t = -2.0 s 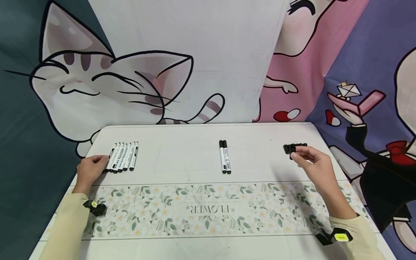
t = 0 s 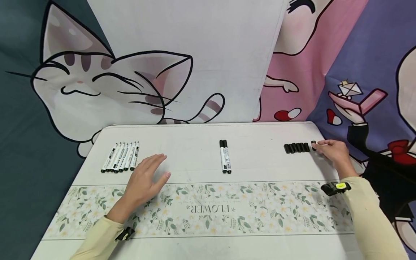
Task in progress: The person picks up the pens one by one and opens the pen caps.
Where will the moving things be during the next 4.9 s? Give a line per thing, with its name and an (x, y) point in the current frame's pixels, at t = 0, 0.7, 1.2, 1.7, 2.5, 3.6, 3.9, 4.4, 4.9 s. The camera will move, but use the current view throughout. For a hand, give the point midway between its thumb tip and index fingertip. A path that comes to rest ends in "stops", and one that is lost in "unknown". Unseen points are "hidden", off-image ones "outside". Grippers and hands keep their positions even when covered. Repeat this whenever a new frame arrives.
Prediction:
white marker pen: (223, 160) (223, 160) (223, 160) (223, 160) (223, 159) (221, 159) (217, 157) (214, 153) (207, 155)
left hand: (166, 166) (176, 164) (186, 156) (209, 152) (223, 154) (221, 162) (215, 161) (211, 159) (205, 160)
right hand: (316, 144) (316, 145) (312, 142) (292, 148) (258, 163) (248, 167) (248, 164) (247, 155) (239, 148)

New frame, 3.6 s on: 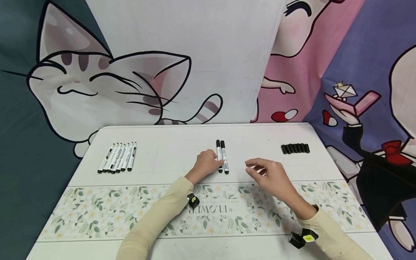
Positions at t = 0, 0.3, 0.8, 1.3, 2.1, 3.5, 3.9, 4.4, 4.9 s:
white marker pen: (219, 159) (215, 157) (212, 154) (205, 155) (204, 175) (209, 183) (208, 186) (207, 186) (206, 183)
black pen cap: (218, 144) (216, 142) (218, 138) (215, 140) (219, 165) (222, 175) (222, 177) (223, 176) (229, 172)
left hand: (219, 162) (212, 161) (209, 160) (203, 160) (203, 178) (215, 185) (215, 189) (213, 187) (208, 188)
right hand: (246, 167) (246, 165) (244, 156) (237, 148) (219, 168) (219, 179) (217, 180) (219, 180) (225, 175)

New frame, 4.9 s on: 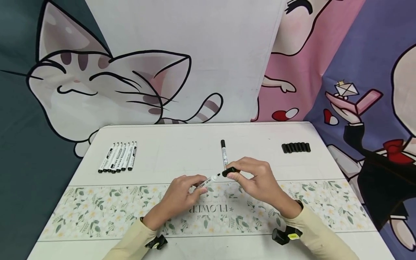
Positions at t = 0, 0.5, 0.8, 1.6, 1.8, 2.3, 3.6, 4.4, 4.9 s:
white marker pen: (206, 183) (190, 174) (168, 166) (118, 149) (106, 147) (100, 149) (103, 158) stops
black pen cap: (229, 172) (237, 162) (242, 160) (256, 155) (260, 155) (267, 157) (269, 159) (286, 148) (304, 139)
left hand: (208, 187) (191, 178) (169, 170) (113, 156) (101, 152) (94, 153) (96, 158) (116, 149) (137, 159)
right hand: (225, 174) (235, 165) (241, 163) (256, 158) (261, 157) (268, 158) (272, 161) (288, 148) (307, 138)

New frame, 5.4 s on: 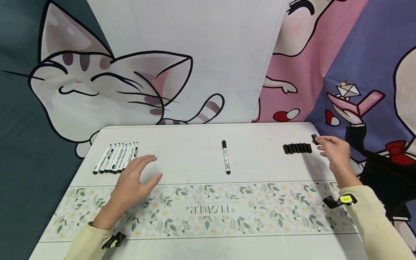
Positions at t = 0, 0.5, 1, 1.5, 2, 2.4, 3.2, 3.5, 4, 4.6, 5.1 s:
black pen cap: (315, 139) (318, 143) (318, 147) (314, 148) stops
white marker pen: (226, 160) (226, 160) (226, 160) (226, 160) (226, 160) (226, 160) (226, 159) (226, 159) (226, 159) (220, 155) (214, 163)
black pen cap: (224, 144) (224, 144) (224, 144) (224, 144) (224, 144) (224, 144) (224, 144) (224, 144) (228, 145) (235, 144) (233, 152)
left hand: (157, 168) (175, 176) (185, 179) (193, 173) (204, 155) (220, 151) (228, 157) (227, 159) (225, 162) (220, 157) (216, 164)
right hand: (317, 137) (319, 143) (319, 146) (319, 145) (312, 140) (293, 143) (263, 163) (255, 167) (249, 164) (249, 152) (243, 152)

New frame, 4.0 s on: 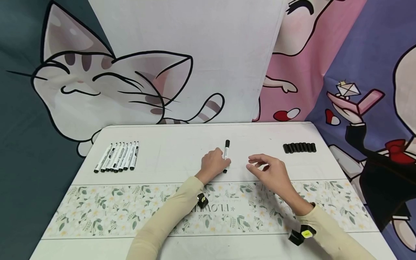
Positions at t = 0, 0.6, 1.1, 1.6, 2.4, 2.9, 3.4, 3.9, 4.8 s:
white marker pen: (226, 158) (220, 154) (213, 162) (209, 169) (212, 178) (212, 177) (211, 177) (209, 175) (154, 154)
black pen cap: (228, 144) (235, 143) (232, 150) (227, 164) (231, 167) (231, 166) (230, 167) (233, 162) (250, 157)
left hand: (225, 161) (220, 156) (216, 162) (211, 172) (215, 180) (216, 178) (215, 179) (209, 178) (152, 158)
right hand: (249, 163) (249, 151) (243, 150) (229, 164) (225, 169) (227, 168) (226, 170) (230, 166) (250, 161)

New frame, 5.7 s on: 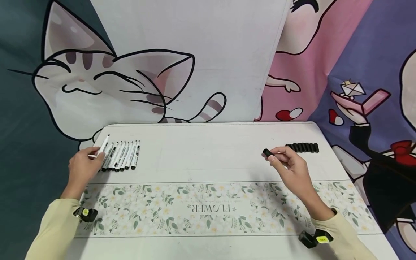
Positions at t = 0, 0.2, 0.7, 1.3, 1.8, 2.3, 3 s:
white marker pen: (103, 147) (101, 148) (100, 153) stops
black pen cap: (268, 153) (271, 154) (278, 155) (286, 154) (307, 152) (323, 141) (325, 143)
left hand: (98, 150) (96, 150) (95, 154) (94, 157) (94, 153) (116, 144) (146, 155)
right hand: (271, 156) (275, 157) (281, 158) (289, 157) (307, 150) (325, 140) (327, 143)

